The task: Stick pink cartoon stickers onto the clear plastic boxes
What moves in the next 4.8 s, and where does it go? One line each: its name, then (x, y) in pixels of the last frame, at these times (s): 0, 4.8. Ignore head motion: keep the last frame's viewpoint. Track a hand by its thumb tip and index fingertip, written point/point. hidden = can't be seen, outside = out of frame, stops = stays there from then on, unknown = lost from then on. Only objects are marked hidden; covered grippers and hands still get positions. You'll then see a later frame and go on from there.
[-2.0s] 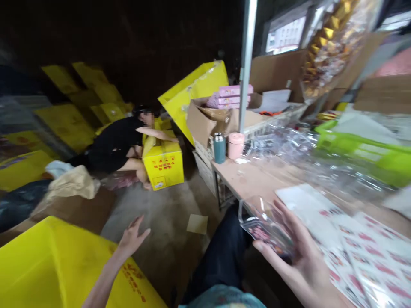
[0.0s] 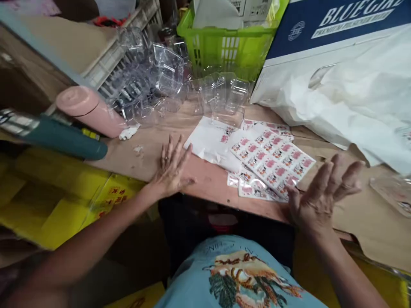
left hand: (197, 181)/(190, 144) outside

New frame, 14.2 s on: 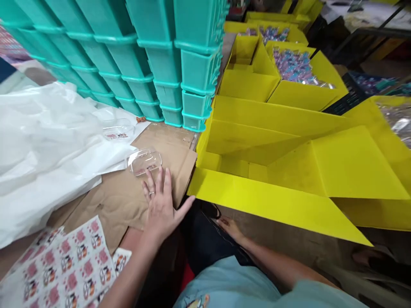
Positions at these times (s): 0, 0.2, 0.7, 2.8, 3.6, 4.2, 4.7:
empty yellow carton: (283, 163) (297, 172) (156, 237) stops
pink cartoon sticker sheet: (61, 269) (61, 269) (61, 269) (113, 267) (23, 296) (43, 294) (28, 278)
left hand: (190, 196)/(167, 168) (196, 223)/(178, 194) outside/(190, 275) (66, 254)/(78, 243) outside outside outside
right hand: (222, 216)/(220, 215) (254, 205)/(243, 207) (240, 236)/(235, 231) unknown

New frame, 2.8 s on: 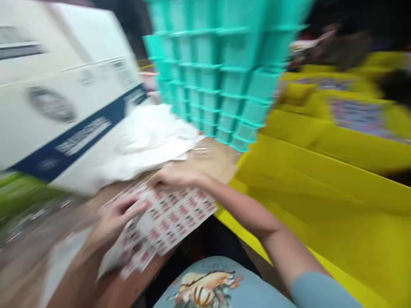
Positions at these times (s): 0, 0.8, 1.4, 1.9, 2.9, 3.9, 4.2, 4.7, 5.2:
pink cartoon sticker sheet: (168, 218) (126, 211) (132, 215) (132, 202) stops
clear plastic box: hidden hidden hidden hidden (126, 212) (138, 223) (138, 224) (138, 223) (135, 225)
pink cartoon sticker: hidden hidden (128, 219) (140, 194) (133, 166) (140, 221) stops
left hand: (159, 194)/(159, 194) (103, 245)/(106, 240) (109, 244)/(116, 236) (72, 237)/(110, 220) (71, 250)/(82, 236) (119, 231)/(118, 222) (119, 230)/(118, 222) (117, 232)/(120, 221) (114, 225)/(121, 220)

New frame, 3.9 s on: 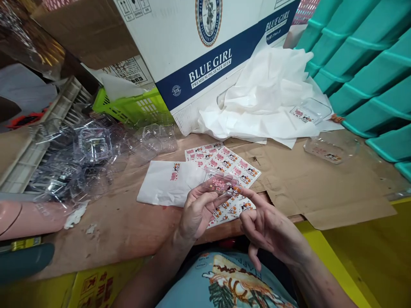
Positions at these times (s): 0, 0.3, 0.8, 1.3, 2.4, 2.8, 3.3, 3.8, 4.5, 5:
pink cartoon sticker sheet: (232, 169) (232, 169) (232, 169) (232, 169) (227, 178) (227, 176) (235, 183) (233, 182) (226, 190) (224, 185)
clear plastic box: (220, 187) (220, 188) (219, 187) (217, 187) (352, 187) stops
pink cartoon sticker: (223, 187) (222, 187) (223, 186) (222, 188) (355, 194) stops
pink cartoon sticker: hidden hidden hidden hidden hidden hidden hidden hidden (227, 166) (241, 164)
left hand: (219, 193)/(222, 184) (220, 192)/(224, 185) (219, 193)/(223, 184) (217, 184)/(223, 183) (229, 198)/(226, 173) (211, 175)/(211, 172) (217, 182)/(220, 177) (218, 183)/(219, 177) (212, 188)/(212, 178) (194, 166)/(216, 170)
right hand: (262, 211)/(236, 188) (260, 210)/(235, 187) (255, 207)/(233, 187) (242, 208)/(231, 184) (235, 168)/(243, 155) (244, 159)/(243, 150) (217, 174)/(215, 173) (218, 177)/(216, 179) (232, 164)/(231, 171) (242, 173)/(233, 161)

